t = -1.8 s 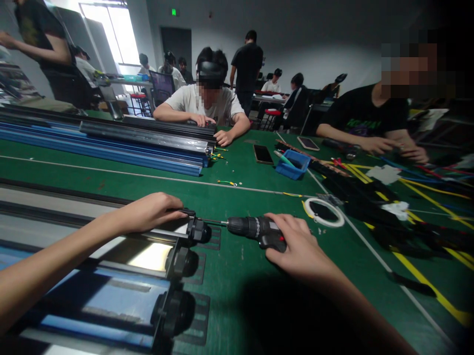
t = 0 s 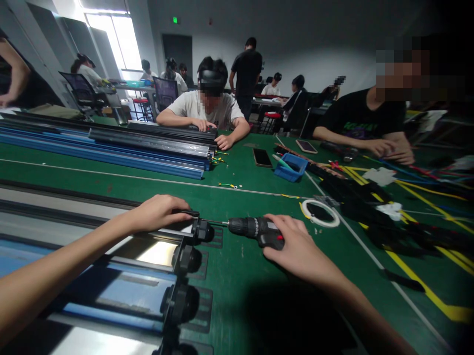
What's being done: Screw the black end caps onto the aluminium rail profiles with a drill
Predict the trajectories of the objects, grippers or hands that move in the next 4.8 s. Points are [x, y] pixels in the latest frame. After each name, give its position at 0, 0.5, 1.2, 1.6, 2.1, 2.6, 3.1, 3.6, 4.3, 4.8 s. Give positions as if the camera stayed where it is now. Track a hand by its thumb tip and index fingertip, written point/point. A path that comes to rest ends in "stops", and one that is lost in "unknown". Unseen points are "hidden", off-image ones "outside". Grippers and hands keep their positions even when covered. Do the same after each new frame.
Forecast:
black cordless drill: [267, 233] [308, 262] [289, 258] stops
right hand: [270, 245]/[264, 219] [290, 250]/[288, 228] [272, 208]/[276, 214] [213, 210]/[219, 212] [214, 218]/[215, 220] [214, 223]/[209, 225] [216, 225]/[212, 227] [220, 224]/[218, 228] [218, 225]/[217, 229] [211, 224]/[212, 226]

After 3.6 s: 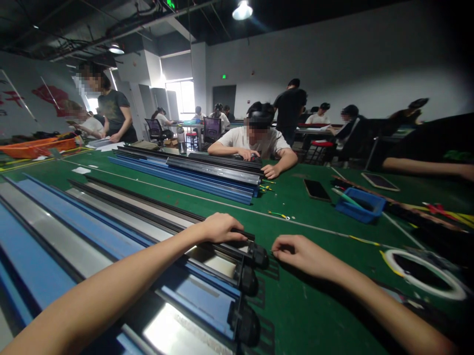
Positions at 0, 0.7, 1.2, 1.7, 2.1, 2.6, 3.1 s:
right hand: [278, 254]/[275, 258] [276, 254]/[274, 259] [270, 251]/[268, 255] [271, 252]/[272, 259] [271, 252]/[273, 259] [278, 240]/[293, 257] [284, 235]/[291, 254]

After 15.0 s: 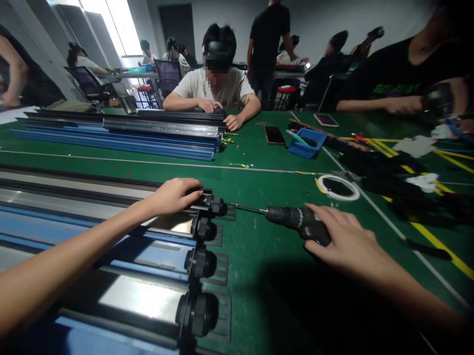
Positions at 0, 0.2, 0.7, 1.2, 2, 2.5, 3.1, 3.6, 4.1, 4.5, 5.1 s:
black cordless drill: [309, 224] [313, 231] [310, 240] [306, 239] [309, 240] [308, 239] [296, 235] [296, 234] [295, 232] stops
left hand: [203, 193]/[204, 192] [202, 193]/[204, 193] [201, 194]/[203, 193] [195, 184]/[199, 180] [208, 196]/[209, 183] [208, 197]/[208, 188] [207, 196]/[207, 191] [208, 197]/[207, 191] [208, 197]/[207, 191] [208, 197]/[208, 192] [208, 204]/[198, 210]
right hand: [307, 235]/[305, 207] [312, 241]/[308, 212] [308, 251]/[303, 216] [303, 249]/[300, 216] [305, 251]/[301, 216] [305, 250]/[301, 217] [294, 242]/[288, 213] [293, 243]/[288, 215] [291, 241]/[287, 215] [290, 240]/[286, 214] [288, 240]/[285, 211]

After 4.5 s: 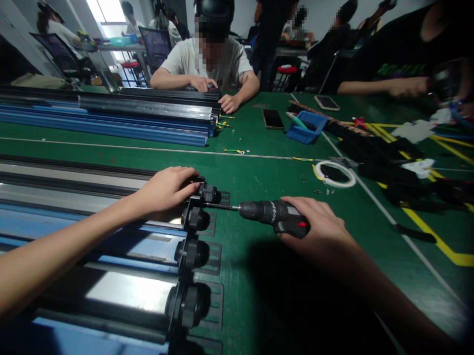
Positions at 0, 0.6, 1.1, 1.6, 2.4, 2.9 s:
left hand: [200, 185]/[200, 179] [199, 192]/[189, 199] stops

